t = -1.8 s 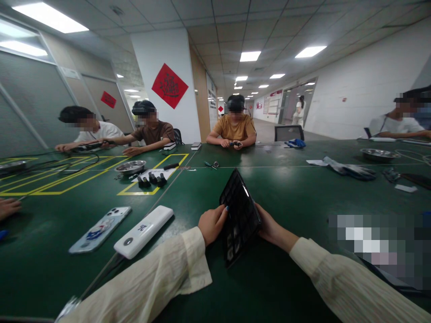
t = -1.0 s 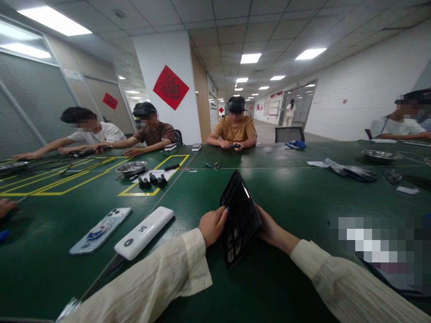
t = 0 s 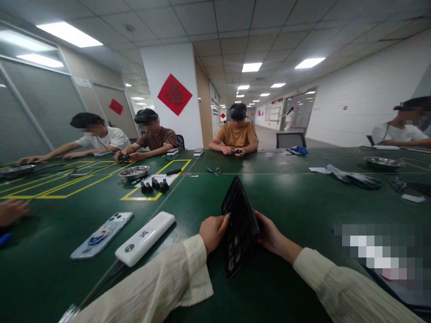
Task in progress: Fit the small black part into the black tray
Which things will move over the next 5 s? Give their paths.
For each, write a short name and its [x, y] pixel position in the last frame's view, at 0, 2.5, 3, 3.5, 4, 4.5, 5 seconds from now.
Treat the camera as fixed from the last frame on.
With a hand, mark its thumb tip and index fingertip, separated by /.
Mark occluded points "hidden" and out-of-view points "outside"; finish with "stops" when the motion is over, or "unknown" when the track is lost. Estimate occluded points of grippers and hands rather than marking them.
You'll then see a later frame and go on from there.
glossy black tray: [240, 224] [231, 210] [225, 217] [225, 213] [223, 219] [225, 215] [229, 216]
small black part: hidden [253, 208] [247, 202] [242, 194] [229, 198] [233, 201] [233, 201]
right hand: [251, 212]/[245, 214] [243, 211]/[255, 194] [238, 207]/[244, 191] [235, 201]/[238, 185] [225, 207]/[228, 185] [203, 236]/[203, 217] [207, 238]/[200, 226]

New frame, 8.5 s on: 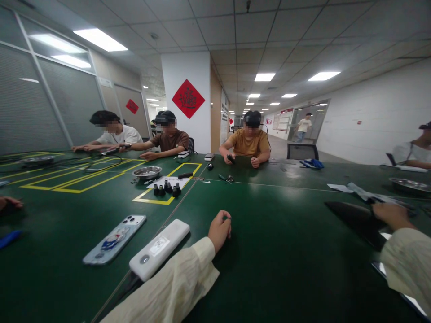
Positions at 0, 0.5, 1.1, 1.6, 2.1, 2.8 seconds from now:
glossy black tray: hidden [382, 228] [382, 228] [382, 228] [388, 227] [358, 207]
small black part: hidden [281, 206] [229, 256] stops
left hand: [229, 221]/[230, 219] [217, 204]/[217, 206] [205, 209]/[202, 202] [208, 209]/[206, 204] [209, 209]/[208, 205] [211, 209]/[210, 205]

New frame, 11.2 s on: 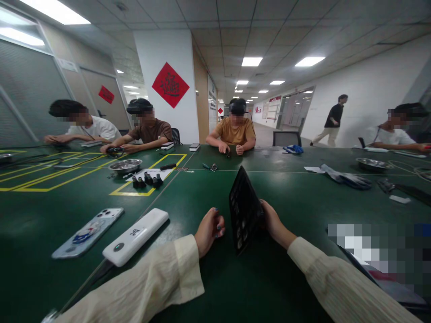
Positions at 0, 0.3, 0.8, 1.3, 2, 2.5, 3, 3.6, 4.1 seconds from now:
glossy black tray: [244, 209] [239, 212] [238, 214] [238, 215] [235, 220] [231, 222] stops
small black part: hidden [256, 216] [255, 217] [255, 218] [251, 221] stops
right hand: [258, 203]/[255, 204] [255, 207]/[252, 207] [252, 209]/[250, 209] [251, 209]/[248, 209] [249, 208]/[243, 206] stops

